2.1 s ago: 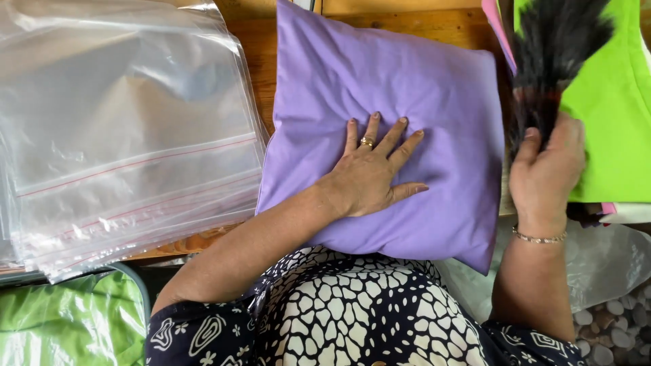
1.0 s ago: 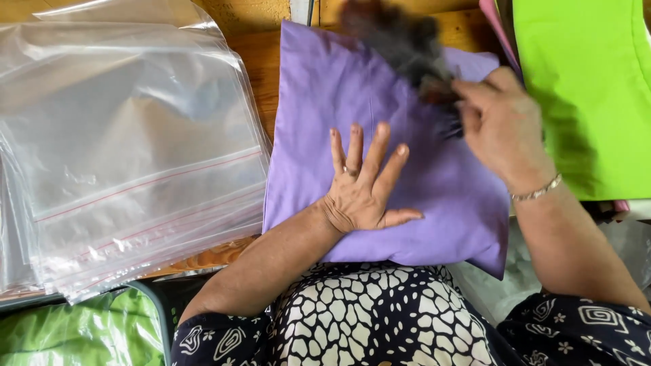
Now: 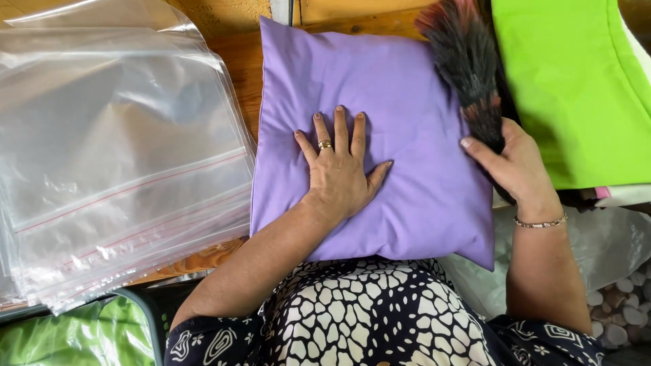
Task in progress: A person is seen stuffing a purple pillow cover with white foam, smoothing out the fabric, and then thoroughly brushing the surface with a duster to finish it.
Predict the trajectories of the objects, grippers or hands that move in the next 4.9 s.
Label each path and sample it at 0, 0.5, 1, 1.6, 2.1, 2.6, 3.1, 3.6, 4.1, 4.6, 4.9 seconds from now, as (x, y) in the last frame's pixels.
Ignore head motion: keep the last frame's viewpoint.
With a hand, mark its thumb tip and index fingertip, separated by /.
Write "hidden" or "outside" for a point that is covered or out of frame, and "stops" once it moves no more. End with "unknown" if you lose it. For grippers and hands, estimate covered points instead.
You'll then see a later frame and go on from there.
purple pillow: (372, 145) (363, 136) (350, 137) (359, 135) (377, 126) (382, 131) (389, 152) (389, 154) (385, 154) (381, 149) (391, 146)
dark feather duster: (475, 86) (462, 34) (478, 89) (422, 90) (410, 59) (472, 59) (381, 99) (462, 63) (476, 70) (470, 67) (367, 141)
left hand: (389, 163)/(359, 115) (360, 140)/(354, 136) (372, 145)/(357, 102) (337, 111)/(341, 106) (381, 126)/(355, 85) (362, 128)/(351, 96) (377, 116)/(354, 73) (385, 138)/(370, 99) (385, 135)/(365, 100) (393, 135)/(357, 77) (390, 149)/(357, 79)
right hand: (473, 137)/(479, 124) (484, 69)/(496, 46) (502, 126)/(501, 105) (460, 139)/(470, 122) (446, 102)/(441, 72) (509, 86)/(497, 65) (429, 128)/(411, 102) (485, 117)/(473, 87) (498, 99)/(492, 78) (493, 106)/(486, 83) (385, 173)/(383, 160)

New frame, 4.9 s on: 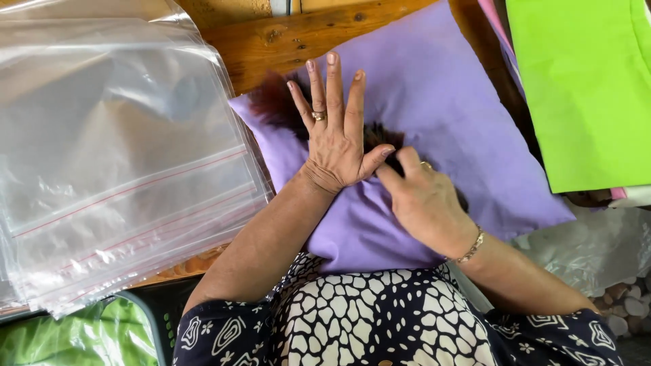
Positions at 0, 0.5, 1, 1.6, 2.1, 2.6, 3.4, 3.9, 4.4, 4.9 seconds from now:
purple pillow: (397, 144) (393, 144) (393, 144) (393, 144) (387, 150) (374, 113) (377, 123) (386, 149) (386, 145) (384, 143)
dark feather duster: (371, 137) (387, 116) (407, 83) (415, 92) (483, 78) (442, 89) (383, 105) (496, 113) (460, 84) (376, 95)
left hand: (395, 148)/(361, 72) (398, 138)/(360, 70) (397, 142)/(362, 72) (398, 131)/(360, 68) (341, 119)/(345, 112) (383, 127)/(358, 114) (388, 150)/(355, 108) (383, 135)/(355, 122) (391, 157)/(378, 111) (387, 161)/(369, 128)
right hand: (389, 171)/(388, 157) (444, 163)/(428, 132) (450, 145)/(441, 120) (473, 158)/(460, 128) (493, 142)/(507, 115) unknown

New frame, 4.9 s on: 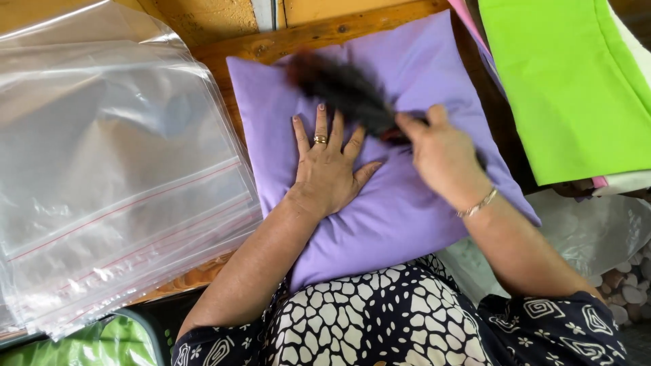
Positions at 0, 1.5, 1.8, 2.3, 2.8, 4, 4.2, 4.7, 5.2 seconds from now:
purple pillow: (374, 150) (372, 154) (372, 152) (377, 158) (366, 150) (363, 151) (352, 149) (339, 148) (336, 148)
dark feather duster: (364, 105) (377, 134) (455, 92) (443, 73) (401, 27) (477, 83) (461, 87) (367, 155) (352, 131)
left hand: (378, 167)/(359, 136) (356, 166)/(318, 97) (369, 147)/(340, 108) (315, 137)/(298, 128) (371, 190)/(355, 190) (338, 161)/(345, 156) (336, 141)/(346, 135) (390, 197)/(348, 148) (390, 193)/(367, 146)
right hand: (416, 139)/(398, 121) (447, 194)/(428, 160) (488, 145)/(485, 125) (481, 128)/(485, 102) (397, 40)/(407, 30) (485, 129)/(486, 108) (466, 156)/(474, 129) (435, 185)/(419, 166) (433, 167)/(413, 150)

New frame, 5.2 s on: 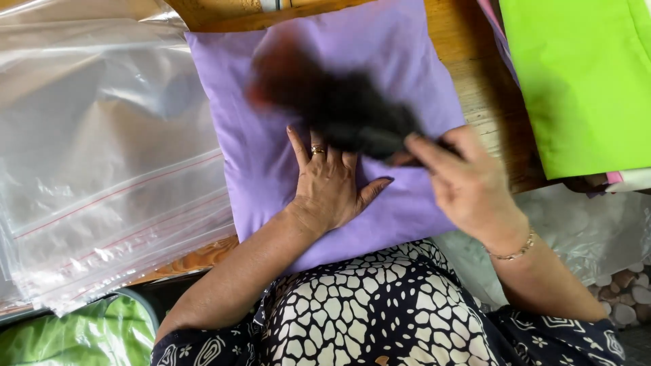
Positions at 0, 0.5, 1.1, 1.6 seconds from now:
dark feather duster: (351, 117) (330, 94) (476, 53) (480, 60)
left hand: (389, 182)/(368, 134) (367, 207)/(327, 131) (378, 167)/(353, 125) (300, 136)/(248, 102)
right hand: (435, 157)/(415, 139) (405, 148)/(383, 119) (469, 97)/(489, 79) (414, 118)/(435, 95)

